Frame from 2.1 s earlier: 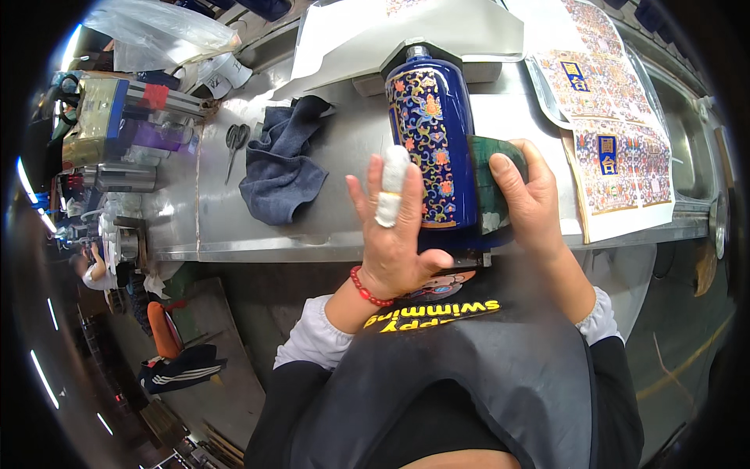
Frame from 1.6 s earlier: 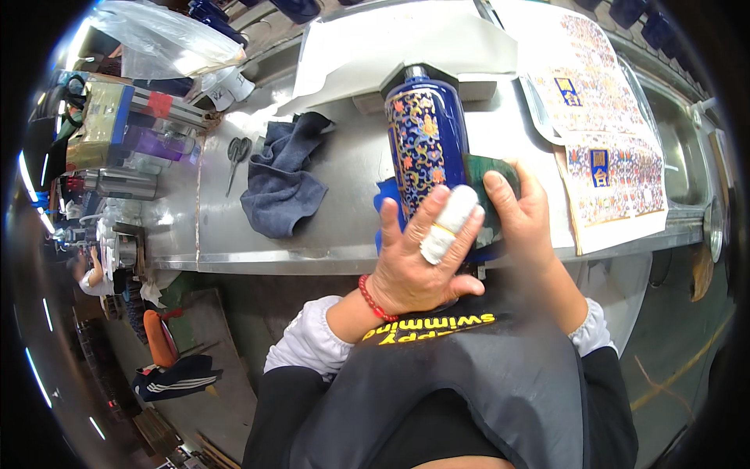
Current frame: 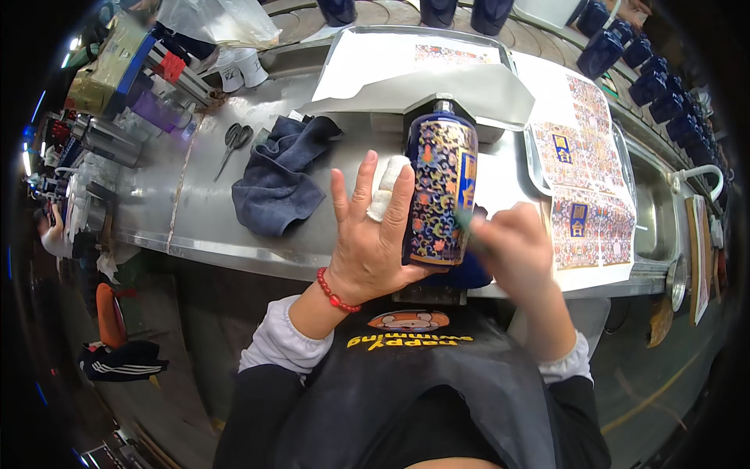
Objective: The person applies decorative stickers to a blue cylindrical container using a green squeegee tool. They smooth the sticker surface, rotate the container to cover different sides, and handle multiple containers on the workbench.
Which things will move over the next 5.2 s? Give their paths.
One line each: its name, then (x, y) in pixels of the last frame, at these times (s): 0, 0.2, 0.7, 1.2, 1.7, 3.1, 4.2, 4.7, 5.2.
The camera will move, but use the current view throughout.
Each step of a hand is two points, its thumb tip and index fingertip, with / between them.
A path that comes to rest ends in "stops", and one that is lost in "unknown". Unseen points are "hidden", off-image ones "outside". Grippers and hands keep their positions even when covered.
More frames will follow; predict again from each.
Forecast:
green squeegee: (471, 225) (504, 199) (481, 244) (471, 288) (510, 216) (506, 185) (504, 212) (509, 227) (503, 236)
left hand: (441, 269)/(396, 170) (435, 232)/(392, 150) (436, 227)/(393, 159) (441, 257)/(394, 168) (470, 275)/(453, 195) (419, 180)/(402, 135) (441, 205)/(408, 137) (452, 264)/(406, 167) (443, 261)/(407, 172)
right hand: (474, 259)/(474, 236) (491, 205)/(501, 185) (476, 244)/(478, 220) (474, 299)/(474, 280) (519, 196)/(511, 194) (505, 164)/(502, 162) (511, 194)/(506, 179) (515, 210)/(511, 193) (508, 219)/(508, 198)

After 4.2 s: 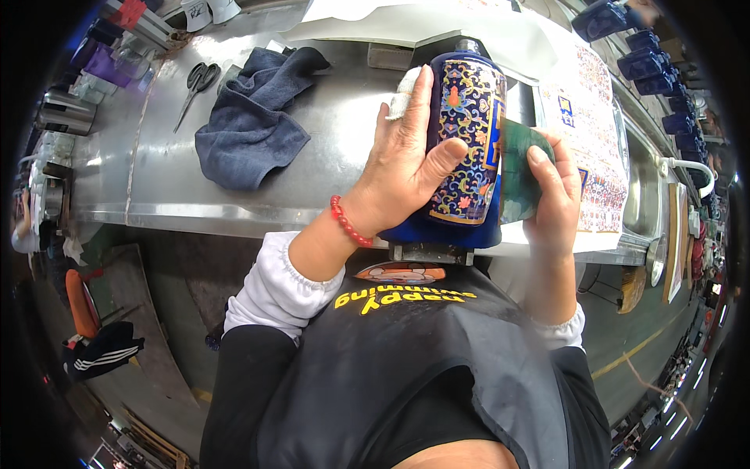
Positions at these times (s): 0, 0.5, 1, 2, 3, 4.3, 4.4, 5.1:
green squeegee: (523, 169) (527, 186) (522, 195) (523, 198) (522, 199) (503, 200) (498, 200) (505, 150)
left hand: (467, 155)/(420, 74) (470, 223)/(416, 108) (460, 219)/(419, 113) (407, 200)/(436, 189) (437, 253)/(447, 194) (441, 224)/(417, 143) (443, 224)/(418, 143) (447, 219)/(415, 129)
right hand: (533, 152)/(526, 135) (537, 170)/(531, 150) (531, 179)/(530, 155) (532, 186)/(531, 159) (528, 187)/(528, 163) (511, 189)/(514, 155) (504, 189)/(505, 149) (510, 137)/(502, 106)

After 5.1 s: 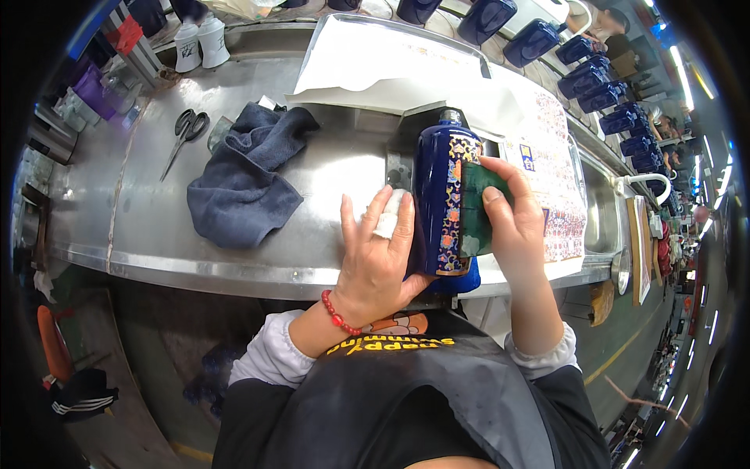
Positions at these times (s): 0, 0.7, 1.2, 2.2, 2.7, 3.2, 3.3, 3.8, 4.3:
green squeegee: (482, 208) (474, 159) (453, 294) (490, 228) (490, 204) (447, 129) (438, 152) (480, 187) (476, 202)
left hand: (432, 271)/(405, 194) (429, 272)/(409, 197) (437, 278)/(408, 189) (440, 276)/(448, 192) (453, 272)/(460, 184) (429, 298)/(441, 266) (430, 295)/(448, 264) (441, 274)/(442, 209) (461, 258)/(429, 139)
right hand: (486, 196)/(478, 168) (480, 139)/(471, 116) (459, 313)/(449, 304) (490, 210)/(485, 209) (494, 187)/(490, 188) (457, 142)/(470, 134) (448, 158)/(459, 145) (492, 160)/(484, 157) (481, 184)/(476, 181)

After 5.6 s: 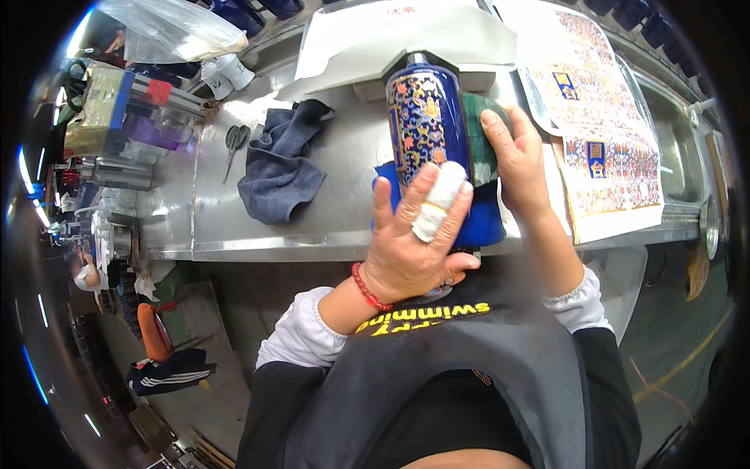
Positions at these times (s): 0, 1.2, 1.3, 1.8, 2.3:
green squeegee: (484, 137) (473, 99) (431, 168) (460, 110) (489, 116)
left hand: (481, 264)/(461, 189) (440, 219)/(381, 145) (441, 217)/(388, 152) (448, 223)/(396, 151) (449, 223)/(391, 146)
right hand: (487, 119)/(480, 115) (470, 126)/(456, 104) (455, 176)/(430, 165) (476, 136)/(459, 105) (488, 97)/(481, 84)

